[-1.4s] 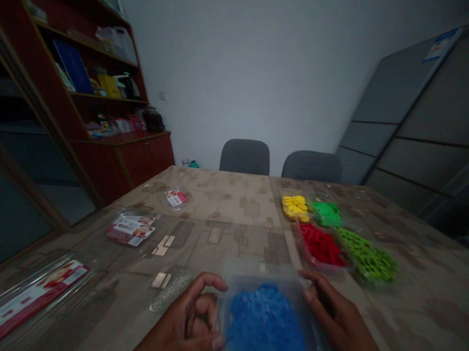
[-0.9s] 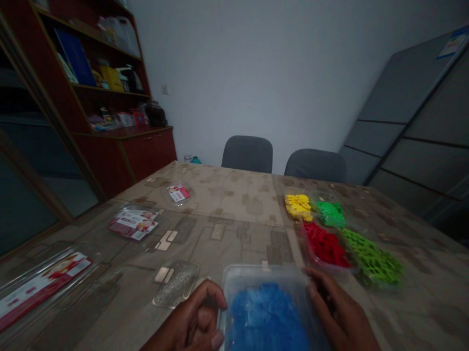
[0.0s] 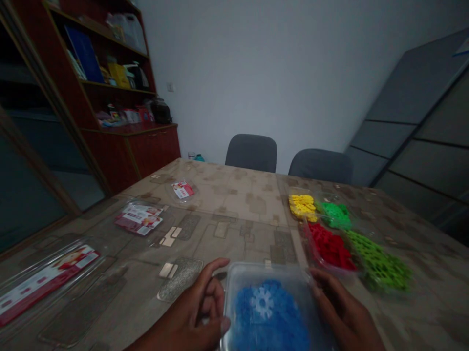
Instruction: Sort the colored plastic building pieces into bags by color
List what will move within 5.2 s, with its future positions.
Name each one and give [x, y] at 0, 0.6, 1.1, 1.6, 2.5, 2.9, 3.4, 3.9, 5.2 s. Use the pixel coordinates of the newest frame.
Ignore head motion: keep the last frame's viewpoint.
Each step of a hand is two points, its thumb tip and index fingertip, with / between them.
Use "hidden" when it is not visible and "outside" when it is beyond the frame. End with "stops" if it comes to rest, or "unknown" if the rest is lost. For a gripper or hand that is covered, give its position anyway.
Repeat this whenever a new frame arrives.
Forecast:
clear lidded tub of blue pieces: [268, 310] [280, 314] [280, 314] [275, 314] [270, 321] [269, 310] [312, 318] outside outside
left hand: [231, 314]/[227, 262] [246, 323]/[271, 292] [249, 317]/[272, 293] [252, 315]/[270, 290] outside/[267, 281] [247, 323]/[267, 279] [279, 308]/[297, 288] outside/[463, 327] [316, 263]/[319, 258]
right hand: [313, 286]/[305, 273] [318, 285]/[304, 276] [306, 308]/[301, 267] [288, 319]/[279, 279] outside/[269, 282] [277, 316]/[263, 277] [318, 316]/[301, 289] outside [422, 281]/[396, 263]

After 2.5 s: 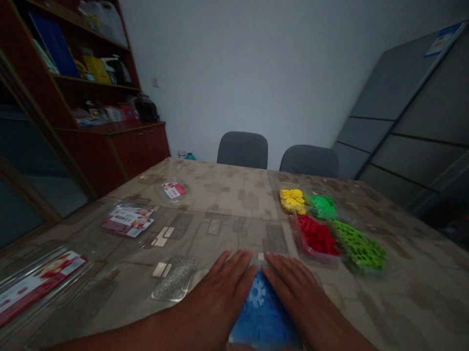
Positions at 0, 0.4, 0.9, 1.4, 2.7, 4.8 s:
clear lidded tub of blue pieces: [261, 306] [261, 297] [300, 300] outside [452, 262] hidden
clear tub of red pieces: [317, 239] [317, 239] [317, 239] [317, 239] [318, 238] [250, 276]
left hand: outside/[259, 272] [242, 313]/[260, 270] [272, 296]/[288, 276] outside/[426, 296] [305, 252]/[308, 247] [139, 221]/[141, 215]
right hand: [270, 338]/[261, 272] [270, 303]/[256, 269] [307, 299]/[291, 276] outside/[440, 303] [395, 260]/[374, 246] [285, 247]/[275, 240]

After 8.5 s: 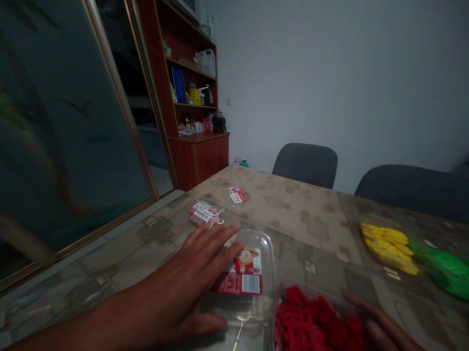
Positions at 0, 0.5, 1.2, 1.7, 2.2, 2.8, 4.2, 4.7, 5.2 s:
clear tub of red pieces: hidden outside outside outside outside outside outside outside [319, 345]
large clear lid with dark red label: [233, 275] [349, 347] [340, 346] [338, 344] [337, 345] [338, 347] outside outside [325, 337]
left hand: [222, 329]/[248, 247] outside/[349, 311] [289, 282]/[294, 263] [290, 276]/[279, 281] [291, 278]/[283, 287] [293, 286]/[282, 293] outside/[329, 328] [290, 343]/[317, 326] [284, 329]/[300, 298]

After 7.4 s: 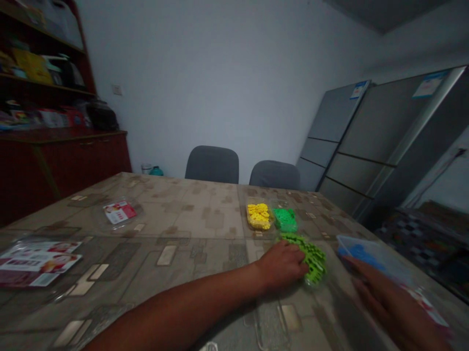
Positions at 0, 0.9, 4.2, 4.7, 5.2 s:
clear tub of lime green pieces: [305, 256] [164, 312] hidden hidden [152, 314]
small clear lid with bright red label: [119, 213] [119, 213] [119, 213] [130, 216] [126, 254]
left hand: [302, 272]/[298, 271] [96, 300]/[127, 275] [71, 224]/[76, 217] [122, 202]/[121, 197] [145, 204]/[149, 205]
right hand: [342, 274]/[334, 259] [201, 273]/[198, 264] unknown

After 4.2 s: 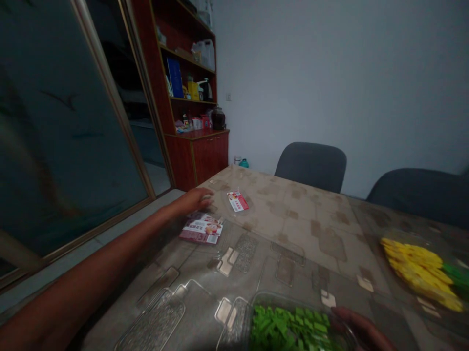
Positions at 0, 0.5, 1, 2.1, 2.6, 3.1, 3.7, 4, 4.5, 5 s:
small clear lid with bright red label: [237, 201] [243, 205] [278, 271] outside [307, 349] [240, 235] stops
clear lid with maroon cartoon label: [204, 222] [204, 222] [204, 222] [204, 222] [204, 222] [205, 223] [193, 199] [225, 199] outside outside
left hand: [213, 202]/[214, 197] [238, 191]/[237, 186] [284, 212]/[284, 213] [265, 303]/[270, 292] [236, 242]/[239, 230] [204, 205]/[202, 202] [190, 178]/[186, 179] [204, 175]/[206, 171] [275, 291]/[277, 294] [266, 288]/[269, 289]

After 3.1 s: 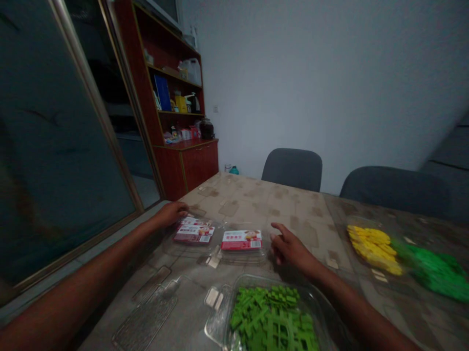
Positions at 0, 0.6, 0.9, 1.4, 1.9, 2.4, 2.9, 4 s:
clear tub of lime green pieces: [273, 318] [273, 318] [273, 318] [283, 341] [276, 339] [294, 348] outside outside
clear lid with maroon cartoon label: [195, 226] [182, 205] [209, 199] [285, 327] [277, 325] [294, 338] [295, 342] [299, 344]
left hand: [193, 210]/[191, 207] [179, 186]/[175, 187] [190, 180]/[192, 177] [251, 270]/[254, 274] [246, 271]/[250, 273] [261, 287]/[259, 298] [260, 291]/[254, 299] [261, 294]/[254, 300]
right hand: [269, 234]/[264, 227] [282, 262]/[275, 263] [298, 263]/[286, 255] [319, 302]/[303, 285] [310, 300]/[297, 296] [323, 297]/[320, 319] [321, 294]/[321, 316] [316, 290]/[331, 319]

